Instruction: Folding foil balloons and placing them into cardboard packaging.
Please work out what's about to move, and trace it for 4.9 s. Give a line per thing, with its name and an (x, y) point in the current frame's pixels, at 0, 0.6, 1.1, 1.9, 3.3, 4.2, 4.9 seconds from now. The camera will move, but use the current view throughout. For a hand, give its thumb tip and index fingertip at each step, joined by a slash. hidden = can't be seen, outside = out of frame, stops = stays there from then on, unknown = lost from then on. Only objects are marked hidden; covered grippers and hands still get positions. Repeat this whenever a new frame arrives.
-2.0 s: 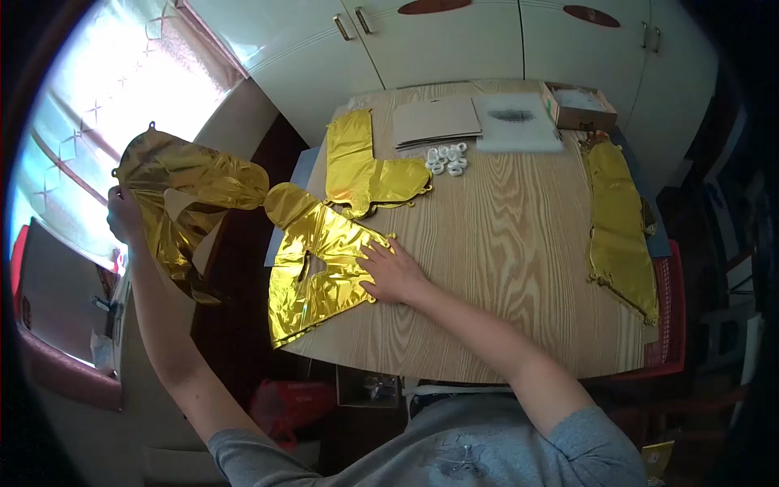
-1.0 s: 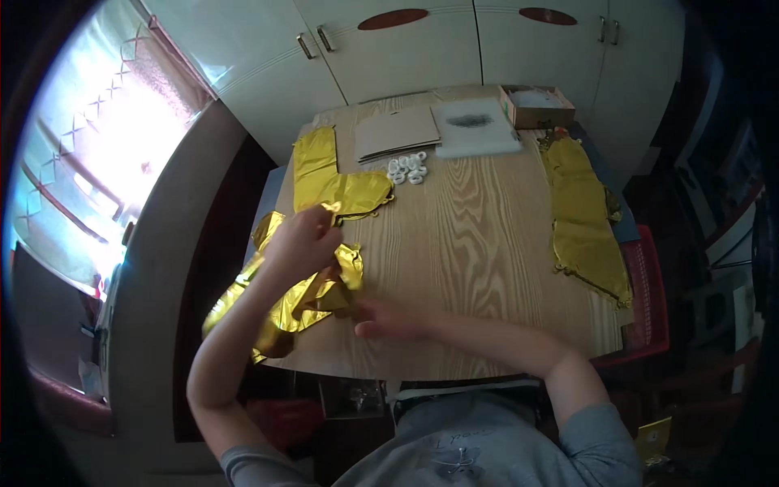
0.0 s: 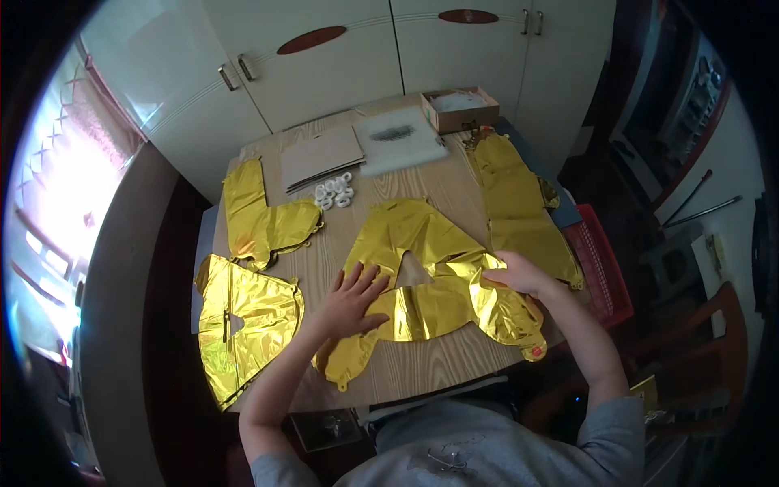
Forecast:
gold foil letter A balloon: (432, 262) (325, 318) stops
wide gold foil balloon: (517, 205) (517, 205) (518, 215) (612, 147) (528, 209) (530, 206) (435, 284)
left hand: (384, 319)/(382, 276) (378, 325)/(372, 281) (487, 257)/(489, 228) (520, 248)/(512, 212) (485, 163)/(469, 159) (450, 178)/(433, 172) (416, 291)/(409, 249)
right hand: (482, 274)/(480, 266) (508, 255)/(506, 236) (547, 208)/(538, 213) (665, 151)/(654, 144) (514, 267)/(519, 261) (501, 271)/(506, 266) (419, 379)/(415, 364)

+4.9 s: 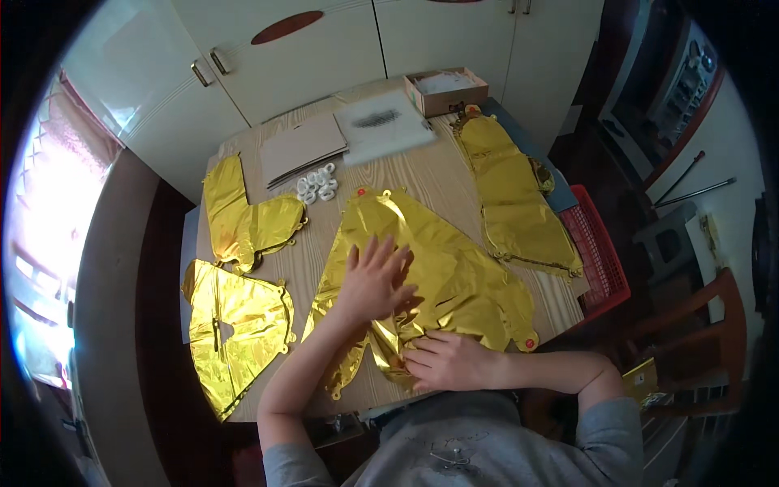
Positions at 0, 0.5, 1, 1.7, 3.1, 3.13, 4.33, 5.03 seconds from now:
wide gold foil balloon: (432, 282) (424, 290) (415, 288) stops
right hand: (420, 380)/(414, 365) (470, 284)/(467, 253) (474, 278)/(469, 252) (410, 222)/(402, 199) (411, 228)/(406, 209) (411, 228)/(406, 209) (298, 228)/(285, 204) (302, 219)/(301, 220)

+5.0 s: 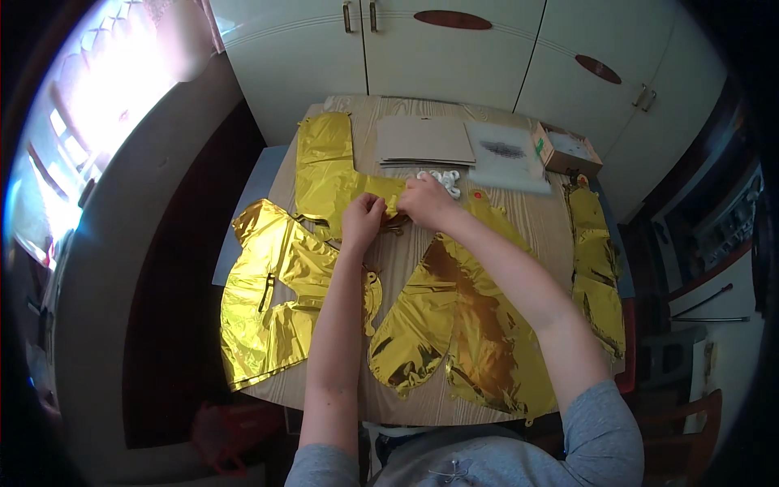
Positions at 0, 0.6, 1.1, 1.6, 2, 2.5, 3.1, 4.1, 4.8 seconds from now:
gold foil letter L balloon: (333, 183) (333, 182) (332, 182) (332, 181) (333, 180) (330, 175) (318, 156) (357, 191) (481, 331)
left hand: (382, 201)/(381, 203) (385, 210)/(381, 206) (382, 205)/(373, 210) (371, 201)/(366, 202) (375, 199)/(372, 201) (361, 197)/(356, 195) (304, 145)/(299, 148) (329, 220)/(334, 208) (469, 390)/(469, 396)
right hand: (407, 210)/(405, 210) (400, 207)/(396, 192) (405, 208)/(391, 193) (397, 199)/(376, 196) (392, 197)/(393, 197) (380, 194)/(382, 179) (373, 223)/(369, 210) (404, 332)/(394, 316) unknown

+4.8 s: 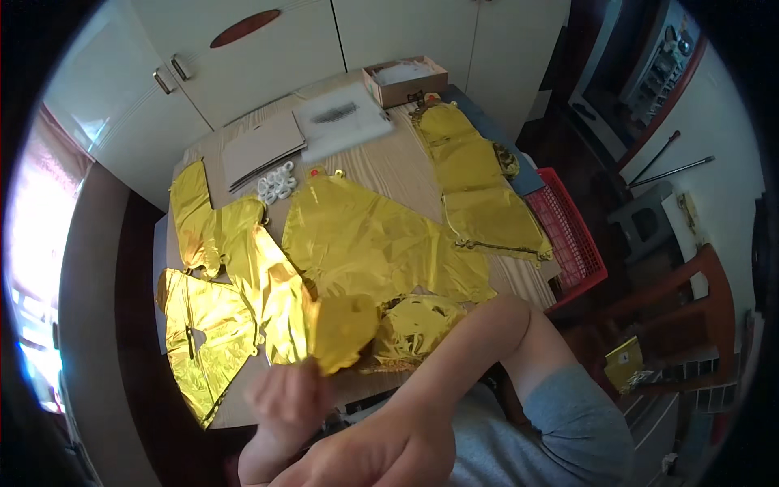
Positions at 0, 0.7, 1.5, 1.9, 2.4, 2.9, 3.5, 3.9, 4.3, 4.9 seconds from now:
gold foil letter L balloon: (298, 310) (332, 339) (342, 354) (358, 280) (382, 283) stops
left hand: (312, 368)/(308, 374) (412, 395)/(398, 398) (415, 418)/(418, 409) (441, 369)/(447, 351) (364, 279)/(355, 243) unknown
right hand: outside (374, 308)/(366, 291) (309, 309)/(302, 275) (349, 223)/(345, 207) (366, 223)/(358, 218) (405, 288)/(402, 271) (454, 293)/(444, 268) (460, 298)/(450, 278) (461, 301)/(452, 280) (414, 245)/(415, 218)

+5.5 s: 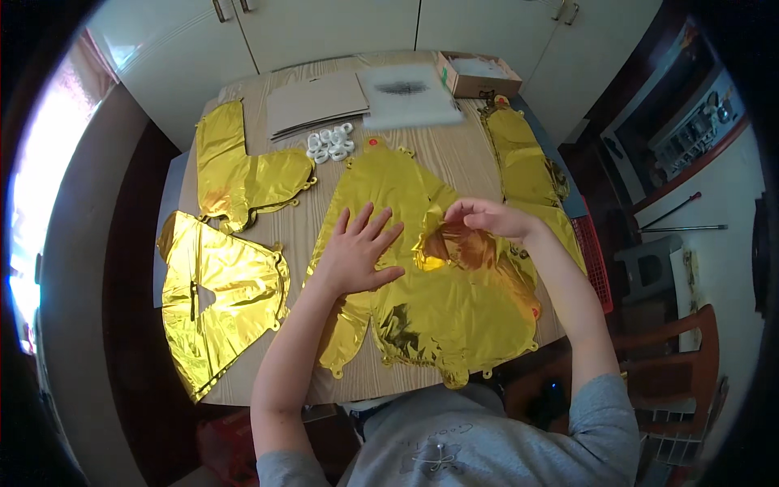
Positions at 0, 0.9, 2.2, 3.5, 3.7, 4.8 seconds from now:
left hand: (401, 271)/(398, 222) (401, 271)/(390, 230) (422, 257)/(439, 233) (434, 282)/(444, 240) (435, 291)/(446, 240) (427, 299)/(447, 240)
right hand: (457, 226)/(447, 223) (439, 262)/(427, 211) (452, 275)/(444, 219) (404, 348)/(413, 349) (398, 353)/(406, 350) (456, 330)/(457, 303)

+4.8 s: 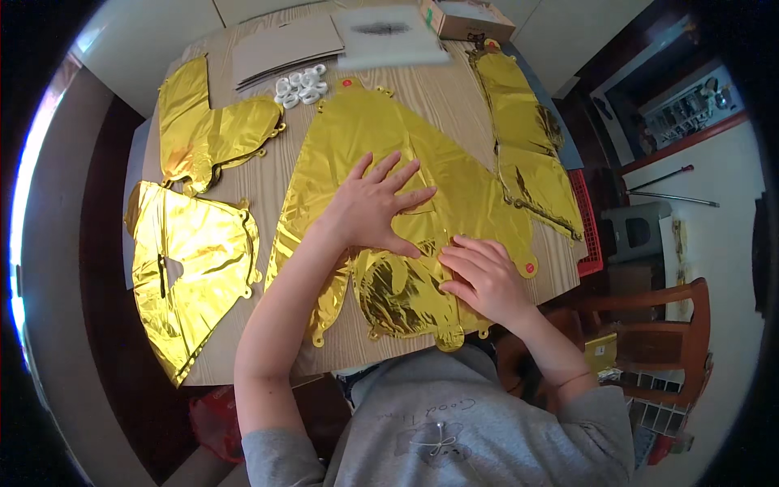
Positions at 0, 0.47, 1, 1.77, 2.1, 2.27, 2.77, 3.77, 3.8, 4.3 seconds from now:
right hand: (445, 287)/(446, 257) (444, 296)/(447, 247) (442, 295)/(444, 251) (458, 329)/(441, 242) (468, 314)/(472, 241) (491, 294)/(509, 257) (468, 335)/(471, 292) (451, 304)/(445, 271) stops

